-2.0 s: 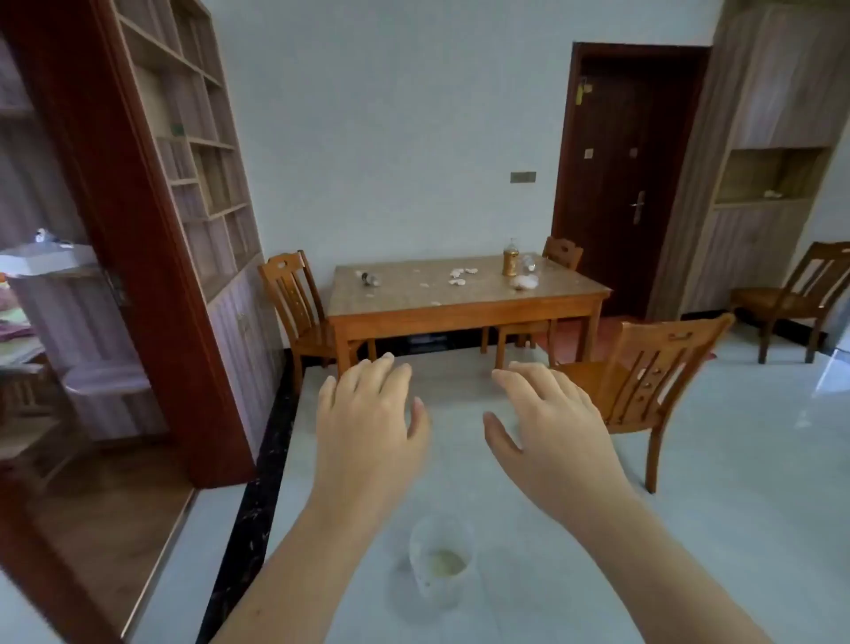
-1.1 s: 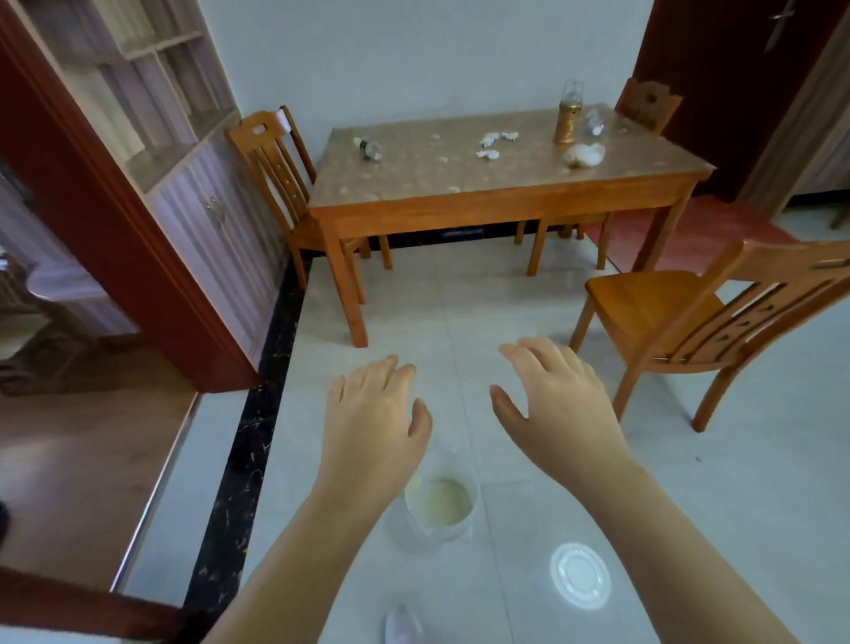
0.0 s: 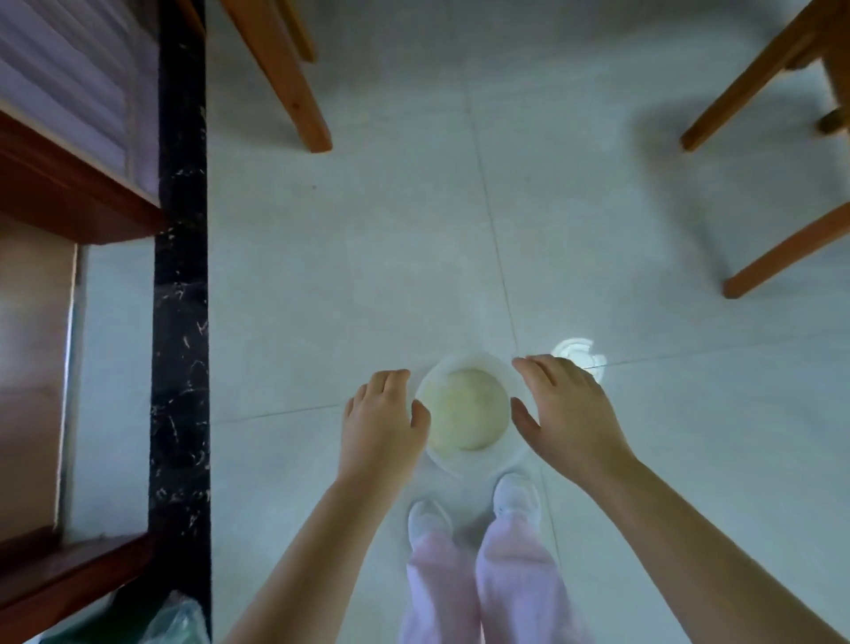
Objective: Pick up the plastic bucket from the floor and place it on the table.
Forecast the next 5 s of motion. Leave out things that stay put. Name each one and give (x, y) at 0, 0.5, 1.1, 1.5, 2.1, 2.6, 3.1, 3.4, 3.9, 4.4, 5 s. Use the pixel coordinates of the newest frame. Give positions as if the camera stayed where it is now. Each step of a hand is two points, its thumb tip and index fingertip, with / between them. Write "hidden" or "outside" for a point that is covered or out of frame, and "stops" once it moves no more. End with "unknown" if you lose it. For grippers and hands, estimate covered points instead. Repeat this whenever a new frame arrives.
translucent plastic bucket: (470, 413) (470, 413) (474, 416) (472, 402) (419, 294) outside hidden hidden hidden hidden hidden
left hand: (412, 395)/(402, 360) (428, 408)/(424, 387) (426, 418)/(413, 394) (407, 411)/(406, 387) (296, 308)/(269, 243) unknown
right hand: (515, 398)/(516, 362) (529, 408)/(537, 380) (519, 416)/(529, 388) (523, 391)/(529, 359) (521, 263)/(544, 191) unknown

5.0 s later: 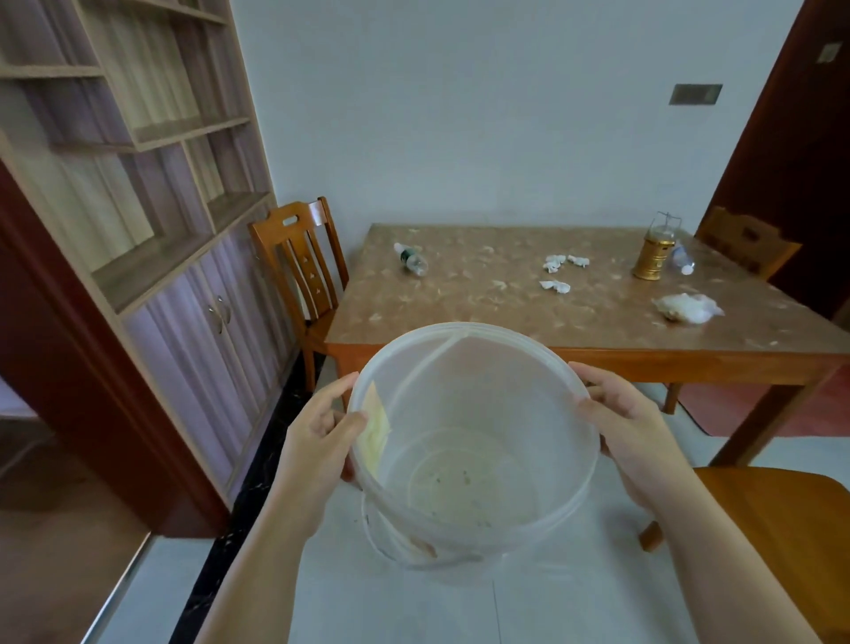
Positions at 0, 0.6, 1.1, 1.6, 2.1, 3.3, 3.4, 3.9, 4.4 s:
translucent plastic bucket: (471, 446) (462, 331) (502, 270) (425, 236) (384, 225) (274, 218) (277, 218) (311, 214) (342, 205)
left hand: (360, 414)/(365, 372) (391, 305)/(397, 276) (443, 244)/(447, 225) (379, 218)/(382, 200) (343, 207)/(344, 193) (239, 201)/(241, 190) (243, 202)/(245, 191) (284, 194)/(287, 184) (323, 185)/(326, 173)
right hand: (571, 393)/(564, 363) (530, 304)/(528, 283) (555, 250)/(554, 234) (467, 221)/(467, 209) (420, 213)/(420, 205) (316, 213)/(315, 202) (318, 213)/(318, 201) (349, 212)/(354, 206) (381, 213)/(382, 208)

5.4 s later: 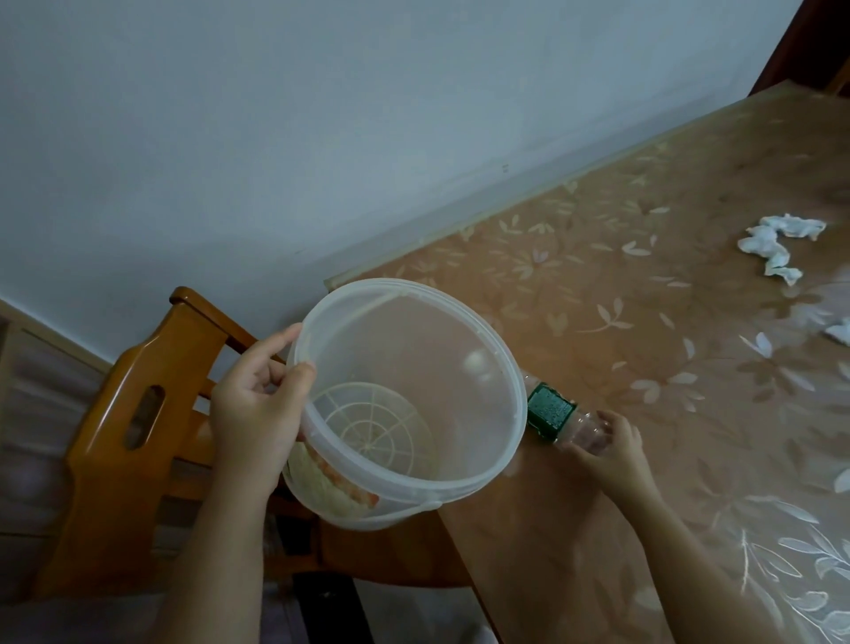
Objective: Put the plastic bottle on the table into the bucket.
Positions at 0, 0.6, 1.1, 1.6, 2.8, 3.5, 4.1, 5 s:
translucent plastic bucket: (402, 401) (367, 418) (380, 438) (403, 452) (401, 474) (396, 515) outside hidden
plastic bottle with green label: (549, 412) (569, 309) (497, 383) (480, 401) (477, 485) (443, 509) outside hidden
left hand: (309, 362)/(302, 322) (266, 361)/(265, 316) (288, 364)/(280, 323) (295, 374)/(287, 333) (285, 395)/(270, 360) (293, 437)/(286, 408) (583, 602)/(603, 561) unknown
right hand: (560, 446)/(596, 413) (602, 346)/(661, 324) (561, 397)/(628, 343) (513, 382)/(574, 329) (534, 477)/(584, 394) (548, 540)/(560, 511) outside unknown

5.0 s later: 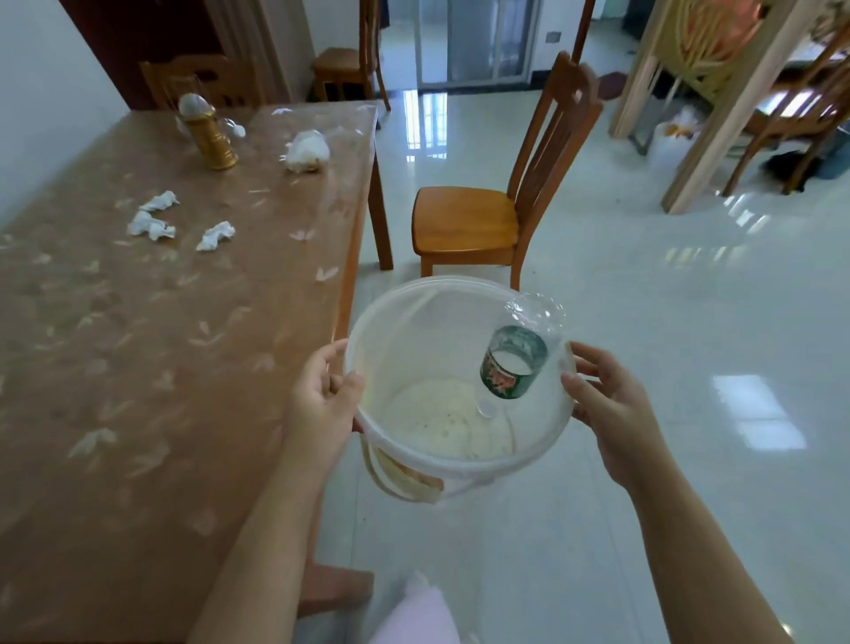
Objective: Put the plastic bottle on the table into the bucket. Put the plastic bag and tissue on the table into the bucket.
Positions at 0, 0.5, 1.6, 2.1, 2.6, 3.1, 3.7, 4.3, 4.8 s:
translucent plastic bucket: (458, 385) (460, 263) (374, 125) (310, 125) (264, 123) (263, 115) (253, 98) (253, 113) (252, 109)
plastic bottle with green label: (514, 361) (496, 258) (365, 99) (288, 117) (242, 107) (242, 98) (240, 82) (246, 98) (248, 94)
left hand: (356, 369)/(352, 340) (383, 256)/(379, 235) (320, 139)/(312, 116) (261, 140)/(247, 120) (224, 138)/(201, 118) (223, 117)/(206, 101) (229, 102)/(208, 89) (227, 114)/(204, 106) (227, 111)/(203, 101)
right hand: (560, 371)/(557, 345) (534, 248)/(534, 225) (405, 97)/(400, 88) (333, 96)/(324, 91) (286, 96)/(276, 93) (269, 95)/(258, 94) (285, 118)/(274, 117) (315, 154)/(300, 152) (310, 145)/(307, 145)

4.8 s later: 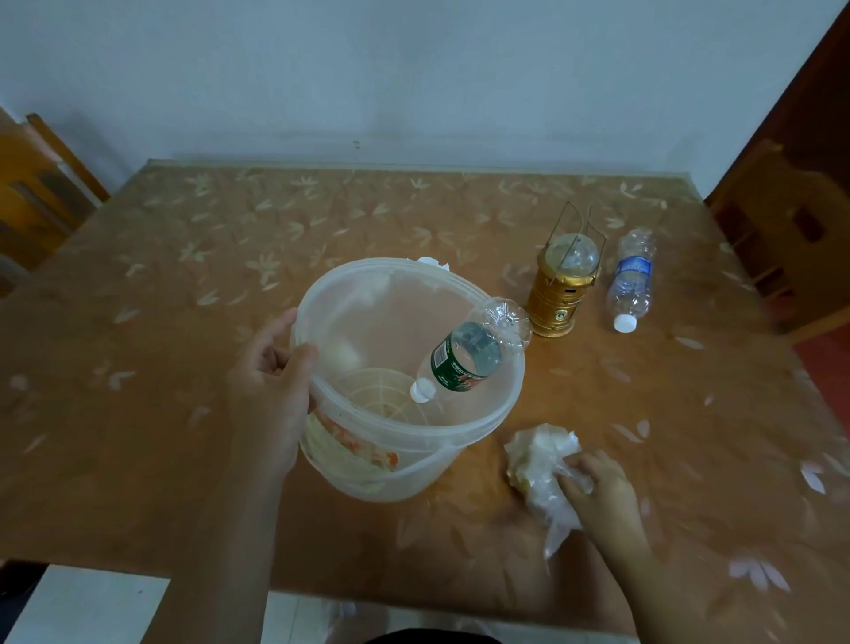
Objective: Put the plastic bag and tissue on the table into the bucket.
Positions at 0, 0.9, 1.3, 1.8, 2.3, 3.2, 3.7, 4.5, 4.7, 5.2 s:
translucent plastic bucket: (405, 376) (325, 351) (307, 349) (306, 358) (290, 356) (255, 372) (164, 381) (106, 344) (125, 325) (144, 291)
plastic bottle with green label: (466, 355) (385, 325) (365, 323) (362, 335) (344, 330) (298, 342) (220, 340) (153, 303) (172, 286) (188, 257)
crumpled white plastic bag: (545, 471) (484, 373) (450, 412) (473, 412) (466, 382) (232, 315) (154, 402) (87, 360) (111, 339) (148, 306)
left hand: (309, 345)/(299, 304) (227, 310)/(218, 272) (216, 312)/(203, 273) (215, 333)/(200, 295) (199, 327)/(178, 292) (168, 340)/(153, 292) (48, 367)/(21, 332) outside (20, 315)/outside (50, 289)/(23, 260)
right hand: (559, 476)/(558, 467) (513, 349)/(507, 340) (471, 335)/(471, 322) (476, 421)/(479, 405) (490, 364)/(490, 367) (269, 290)/(257, 289) (255, 317)/(246, 298) (218, 306)/(228, 287) (233, 289)/(240, 271) (323, 331)/(338, 315)

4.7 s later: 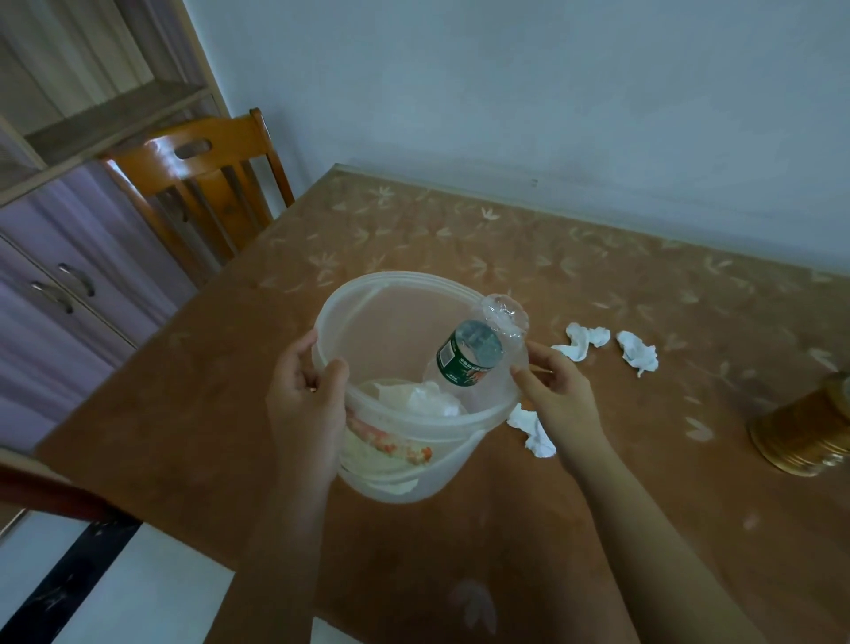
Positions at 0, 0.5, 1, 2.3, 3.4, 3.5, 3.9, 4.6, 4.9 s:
translucent plastic bucket: (414, 384) (436, 349) (423, 346) (457, 359) (456, 291) (457, 286) (465, 279) (473, 311) (488, 323)
plastic bottle with green label: (469, 353) (483, 321) (472, 320) (517, 335) (500, 273) (501, 269) (507, 264) (522, 290) (541, 303)
crumpled white plastic bag: (413, 402) (438, 368) (427, 366) (458, 370) (453, 307) (453, 302) (460, 296) (466, 320) (482, 331)
crumpled white tissue: (531, 430) (531, 430) (530, 424) (501, 333) (485, 302) (487, 297) (494, 292) (503, 320) (521, 333)
twisted white tissue: (580, 341) (580, 341) (580, 341) (580, 341) (577, 341) (575, 345) (571, 352) (605, 309) (573, 288)
left hand: (339, 359)/(322, 324) (360, 332)/(346, 299) (345, 331)/(328, 299) (397, 320)/(392, 284) (397, 272)/(386, 245) (397, 268)/(387, 240) (409, 260)/(395, 236) (413, 283)/(403, 253) (426, 292)/(418, 258)
right hand: (514, 364)/(515, 341) (543, 405)/(552, 387) (528, 433)/(534, 414) (511, 344)/(515, 327) (563, 352)/(566, 344) (557, 352)/(567, 340) (553, 365)/(556, 352) (585, 326)/(594, 305) (559, 309)/(569, 285)

